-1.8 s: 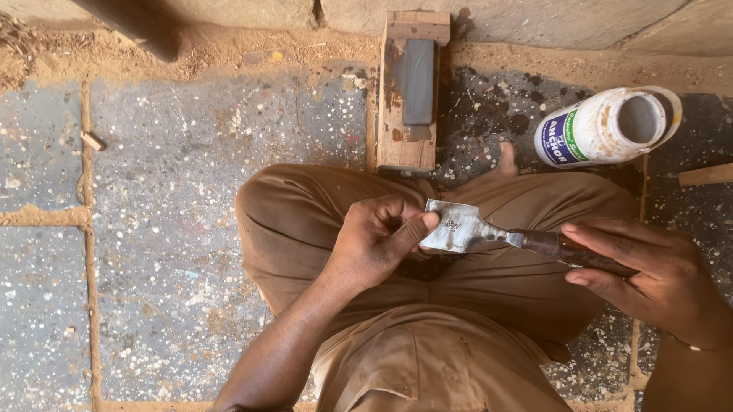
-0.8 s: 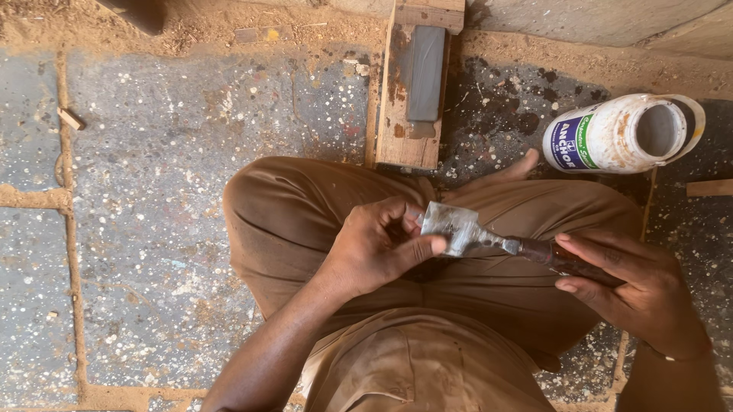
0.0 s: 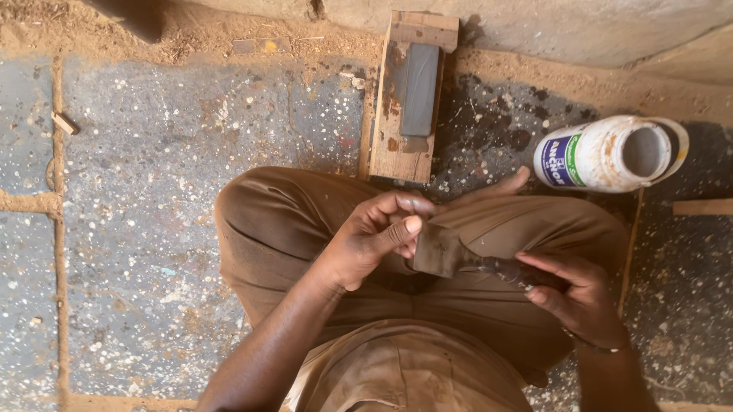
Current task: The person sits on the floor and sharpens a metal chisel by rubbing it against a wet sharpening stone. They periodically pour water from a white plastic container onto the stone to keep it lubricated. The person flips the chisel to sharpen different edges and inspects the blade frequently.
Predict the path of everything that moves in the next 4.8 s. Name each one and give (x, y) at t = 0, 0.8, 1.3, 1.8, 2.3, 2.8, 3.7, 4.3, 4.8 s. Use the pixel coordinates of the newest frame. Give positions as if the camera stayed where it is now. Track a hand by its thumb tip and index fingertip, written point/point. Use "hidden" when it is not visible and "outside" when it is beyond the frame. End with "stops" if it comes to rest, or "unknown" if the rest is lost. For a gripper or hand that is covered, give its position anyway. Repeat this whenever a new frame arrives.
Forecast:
wide metal chisel with wooden handle: (487, 264) (477, 269) (479, 247) (547, 147) (556, 156) (565, 151) outside (717, 248) (632, 165)
gray rectangular sharpening stone: (419, 90) (419, 90) (419, 90) (419, 77) (414, 79) (394, 81) (410, 87) stops
left hand: (415, 221)/(428, 213) (420, 233)/(410, 245) (429, 186)/(426, 214) (438, 106)/(394, 74) (418, 97)/(405, 84) (411, 118)/(371, 89) (605, 157)/(599, 157) (616, 153)/(600, 140) (427, 140)/(420, 83)
right hand: (530, 295)/(522, 254) (523, 265)/(492, 267) (530, 275)/(491, 251) (566, 197)/(542, 169) (575, 205)/(547, 169) (585, 204)/(557, 171) (715, 289)/(710, 267) (718, 289)/(685, 265) (602, 180)/(605, 139)

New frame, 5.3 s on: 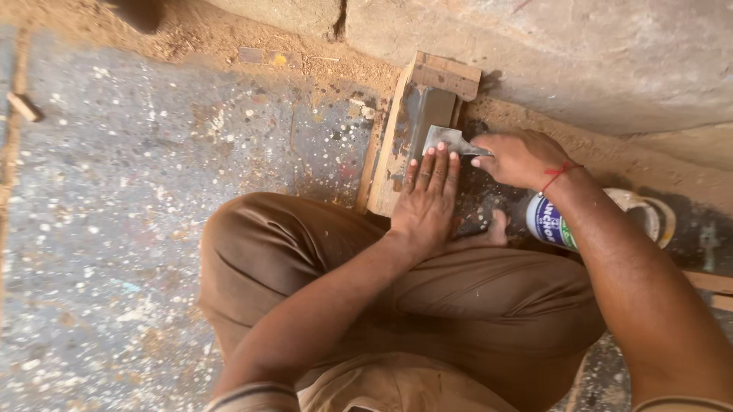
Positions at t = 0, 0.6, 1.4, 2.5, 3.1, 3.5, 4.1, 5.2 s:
wide metal chisel with wooden handle: (487, 152) (505, 163) (491, 178) (532, 169) (524, 166) (515, 173) (510, 217) (507, 185)
left hand: (459, 219)/(455, 154) (457, 248)/(448, 167) (458, 260)/(475, 184) (475, 238)/(464, 158) (468, 245)/(462, 166) (469, 230)/(458, 157) (466, 260)/(461, 181) (449, 236)/(451, 159)
right hand: (480, 164)/(479, 147) (476, 174)/(460, 153) (475, 178)/(471, 161) (494, 164)/(477, 134) (469, 169)/(468, 150) (462, 163)/(466, 140) (464, 189)/(470, 163) (465, 165)/(468, 144)

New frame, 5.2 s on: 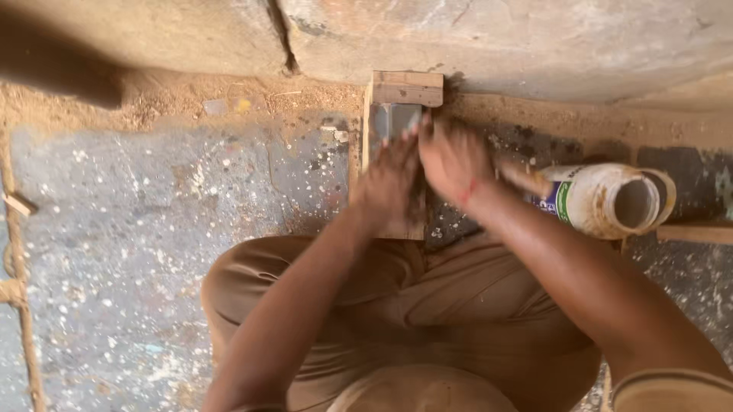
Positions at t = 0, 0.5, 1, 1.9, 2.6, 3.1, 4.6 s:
wide metal chisel with wooden handle: (481, 158) (480, 176) (484, 190) (539, 314) (501, 299) (479, 153) (468, 185)
left hand: (429, 223)/(417, 142) (417, 237)/(415, 156) (440, 253)/(425, 159) (447, 313)/(438, 303) (422, 293)/(420, 311) (405, 217)/(406, 158) (434, 245)/(412, 175)
right hand: (435, 144)/(435, 120) (430, 153)/(433, 126) (432, 164)/(432, 138) (465, 335)/(479, 281) (462, 334)/(464, 282) (453, 149)/(427, 138) (443, 172)/(422, 151)

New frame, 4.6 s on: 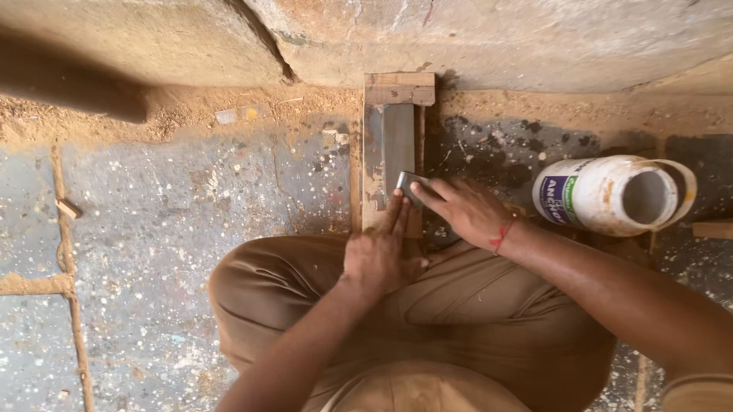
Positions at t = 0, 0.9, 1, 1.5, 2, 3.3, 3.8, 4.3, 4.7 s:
wide metal chisel with wooden handle: (456, 199) (456, 199) (453, 178) (452, 159) (456, 122) (487, 329) (466, 355) (451, 391) (466, 379)
left hand: (422, 259)/(400, 191) (421, 253)/(404, 186) (427, 233)/(408, 161) (414, 238)/(394, 154) (421, 206)/(402, 131) (411, 312)/(407, 317) (394, 329)/(397, 340) (386, 385)/(398, 337) (393, 337)/(404, 333)
right hand: (430, 187)/(410, 167) (437, 194)/(406, 174) (436, 178)/(417, 157) (422, 171)/(434, 168) (431, 140)/(399, 116) (464, 338)/(461, 308) (455, 364)/(449, 334) outside/(427, 373) (453, 374)/(424, 357)

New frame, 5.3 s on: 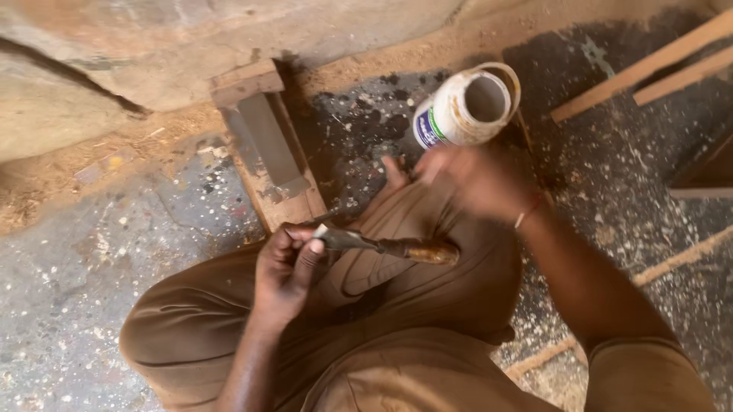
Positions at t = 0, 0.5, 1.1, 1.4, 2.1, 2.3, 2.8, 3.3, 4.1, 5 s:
wide metal chisel with wooden handle: (387, 246) (344, 181) (302, 115) (301, 101) (326, 123) (322, 118) (324, 133) (322, 141) (330, 145) (329, 144)
left hand: (321, 243)/(320, 238) (289, 199)/(289, 190) (263, 122)/(265, 123) (253, 132)/(259, 128) (304, 181)/(275, 138) (319, 198)/(281, 158) (316, 197)/(279, 146) (312, 203)/(277, 148) (316, 205)/(285, 155) (315, 221)/(284, 161)
right hand: (439, 181)/(439, 179) (467, 92)/(470, 99) (272, 104)/(270, 103) (300, 117)/(255, 107) (319, 135)/(287, 129) (329, 140)/(290, 139) (311, 138)/(299, 124) (303, 142)/(268, 142) (324, 148)/(288, 148) (306, 155)/(291, 148)

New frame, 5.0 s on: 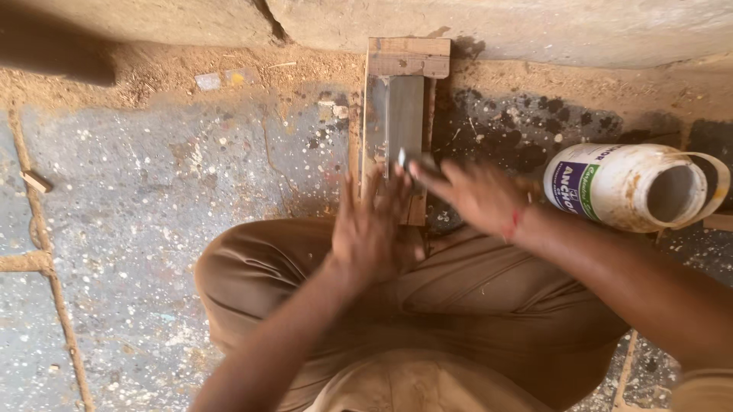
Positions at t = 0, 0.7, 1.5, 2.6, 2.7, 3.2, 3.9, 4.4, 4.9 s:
wide metal chisel with wooden handle: (467, 176) (469, 118) (458, 151) (474, 106) (470, 157) (465, 172) (466, 115) (463, 110) (459, 85)
left hand: (418, 255)/(411, 174) (420, 199)/(414, 125) (403, 220)/(416, 145) (427, 194)/(418, 108) (421, 234)/(421, 152) (418, 249)/(412, 167) (414, 205)/(407, 132) (430, 190)/(423, 130) (444, 163)/(434, 90)
right hand: (435, 174)/(418, 153) (434, 130)/(420, 100) (428, 146)/(451, 126) (458, 118)/(418, 99) (456, 162)/(406, 145) (454, 168)/(409, 152) (462, 136)/(412, 121) (480, 133)/(427, 107) (467, 88)/(441, 56)

